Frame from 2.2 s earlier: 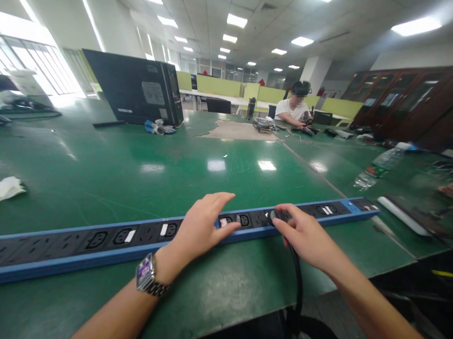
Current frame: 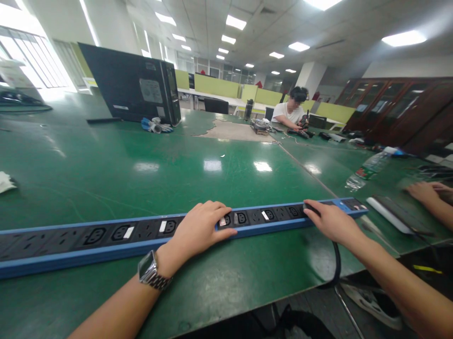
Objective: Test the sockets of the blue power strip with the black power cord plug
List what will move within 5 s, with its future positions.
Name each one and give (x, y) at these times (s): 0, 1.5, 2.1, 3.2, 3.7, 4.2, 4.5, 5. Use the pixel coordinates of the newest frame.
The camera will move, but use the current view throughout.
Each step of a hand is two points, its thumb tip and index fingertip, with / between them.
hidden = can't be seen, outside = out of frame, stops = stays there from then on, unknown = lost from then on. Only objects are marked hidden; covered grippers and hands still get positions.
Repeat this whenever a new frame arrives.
black power cord plug: (309, 208) (322, 187) (124, 226) (165, 219) (208, 223) (207, 221) (202, 218) (209, 223)
left hand: (236, 231)/(232, 212) (239, 230)/(237, 195) (141, 228)/(126, 210) (171, 227)/(167, 210) (213, 228)/(210, 214) (212, 226)/(210, 213) (209, 224)/(205, 211) (206, 228)/(212, 212)
right hand: (305, 210)/(303, 204) (318, 190)/(322, 185) (273, 214)/(273, 211) stops

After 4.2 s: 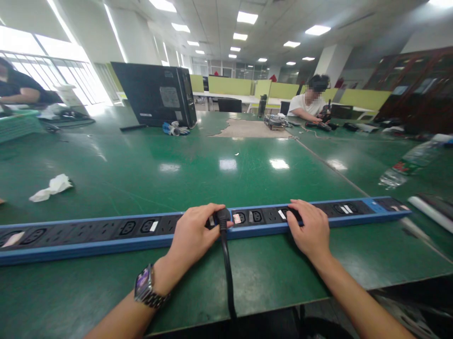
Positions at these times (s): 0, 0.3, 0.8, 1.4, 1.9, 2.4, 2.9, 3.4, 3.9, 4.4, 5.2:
black power cord plug: (222, 218) (217, 214) (224, 219) (280, 213) (274, 213) (321, 203) (331, 205) (319, 198) (153, 208) (163, 224) (221, 218)
left hand: (228, 222)/(225, 210) (224, 220)/(220, 207) (221, 224)/(226, 208) (245, 215)/(243, 202) (247, 223)/(242, 208) (251, 231)/(242, 208) (251, 230)/(242, 207) (252, 231)/(247, 201) (167, 210)/(158, 188) (172, 232)/(174, 217) (223, 223)/(224, 212)
right hand: (290, 213)/(288, 207) (290, 213)/(287, 206) (290, 212)/(288, 207) (275, 211)/(275, 219) (268, 211)/(266, 211) (319, 197)/(321, 197) (330, 203)/(331, 204) (316, 200)/(319, 196) (263, 203)/(266, 201) (283, 211)/(280, 207) (275, 209)/(274, 206)

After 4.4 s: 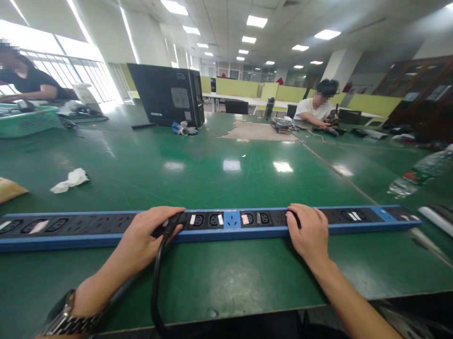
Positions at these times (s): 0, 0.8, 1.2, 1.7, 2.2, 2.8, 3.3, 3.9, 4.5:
black power cord plug: (176, 220) (230, 217) (230, 219) (278, 196) (285, 214) (345, 211) (344, 204) (165, 219) (176, 220)
left hand: (183, 228)/(185, 215) (232, 222)/(233, 212) (223, 224)/(232, 214) (234, 233)/(230, 208) (235, 233)/(230, 208) (235, 232)/(231, 208) (236, 234)/(233, 206) (174, 223)/(171, 206) (180, 228)/(179, 214)
right hand: (290, 214)/(287, 210) (282, 212)/(281, 209) (229, 215)/(233, 215) (272, 197)/(274, 196) (283, 210)/(284, 211) (345, 209)/(346, 208) (335, 202)/(340, 203) (287, 212)/(286, 208) (289, 208)/(286, 205)

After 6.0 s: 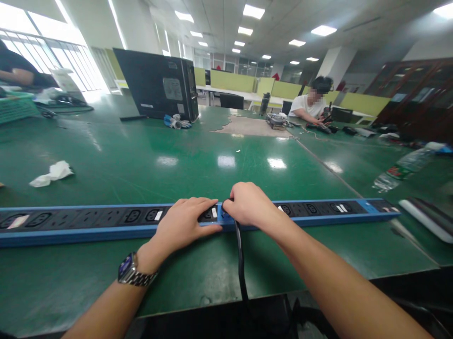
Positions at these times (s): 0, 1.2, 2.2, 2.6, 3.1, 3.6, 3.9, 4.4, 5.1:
black power cord plug: (228, 207) (326, 207) (163, 215) (202, 206) (226, 211) (229, 209) (224, 211) (276, 209) (308, 178)
left hand: (220, 228)/(218, 204) (220, 226)/(218, 201) (173, 219)/(171, 204) (206, 213)/(204, 196) (221, 221)/(227, 202) (221, 225)/(224, 201) (216, 224)/(222, 204) (226, 228)/(224, 201) (225, 228)/(224, 201)
right hand: (227, 202)/(230, 203) (329, 205)/(327, 205) (278, 211)/(276, 211) (278, 210)/(276, 210) (220, 208)/(230, 202) (234, 211)/(232, 211) (219, 220)/(222, 209) (276, 206)/(275, 205) (315, 176)/(309, 175)

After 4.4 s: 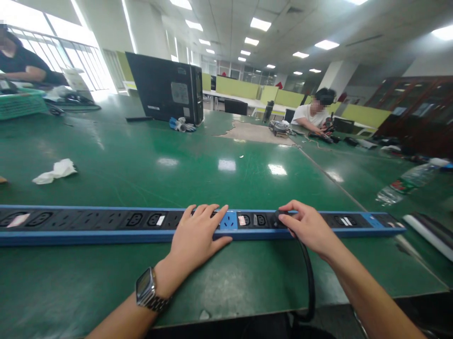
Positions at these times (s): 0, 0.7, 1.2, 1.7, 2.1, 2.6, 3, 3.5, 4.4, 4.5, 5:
black power cord plug: (281, 218) (316, 190) (335, 219) (205, 225) (171, 218) (225, 215) (236, 213) (282, 218) (334, 220) (335, 219) (277, 222)
left hand: (229, 236)/(228, 208) (227, 235)/(228, 207) (228, 235)/(227, 206) (214, 228)/(217, 203) (181, 228)/(178, 214) (235, 220)/(230, 209) (236, 219)/(241, 198) (244, 230)/(240, 209) (246, 229)/(241, 211) (246, 229)/(242, 212) (269, 241)/(272, 214)
right hand: (281, 216)/(279, 214) (324, 188)/(316, 186) (333, 220)/(331, 216) (265, 228)/(265, 216) (283, 219)/(282, 218) (284, 219)/(281, 217) (288, 210)/(283, 211) (281, 215)/(279, 215) (333, 216)/(331, 213) (330, 218)/(328, 214) (272, 233)/(272, 217)

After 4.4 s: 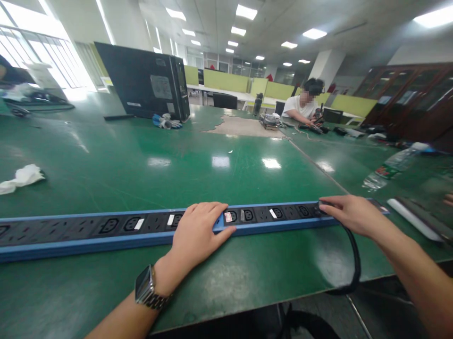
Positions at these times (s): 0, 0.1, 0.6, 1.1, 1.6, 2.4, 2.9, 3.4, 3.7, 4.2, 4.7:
black power cord plug: (322, 208) (322, 208) (260, 216) (149, 219) (176, 207) (216, 203) (269, 211) (286, 196) (304, 206) (323, 208) (298, 205)
left hand: (233, 225)/(228, 207) (233, 226)/(229, 208) (254, 237)/(256, 209) (163, 226)/(157, 212) (184, 216)/(181, 198) (224, 210)/(220, 192) (229, 223)/(227, 206) (230, 224)/(227, 209) (229, 224)/(227, 210) (228, 224)/(227, 209) (251, 234)/(256, 203)
right hand: (321, 205)/(319, 202) (318, 207)/(316, 203) (254, 229)/(255, 212) (270, 209)/(270, 209) (272, 209)/(269, 209) (268, 201)/(265, 203) (268, 208)/(269, 214) (284, 196)/(281, 196) (303, 203)/(301, 202) (324, 204)/(325, 204) (296, 205)/(298, 206)

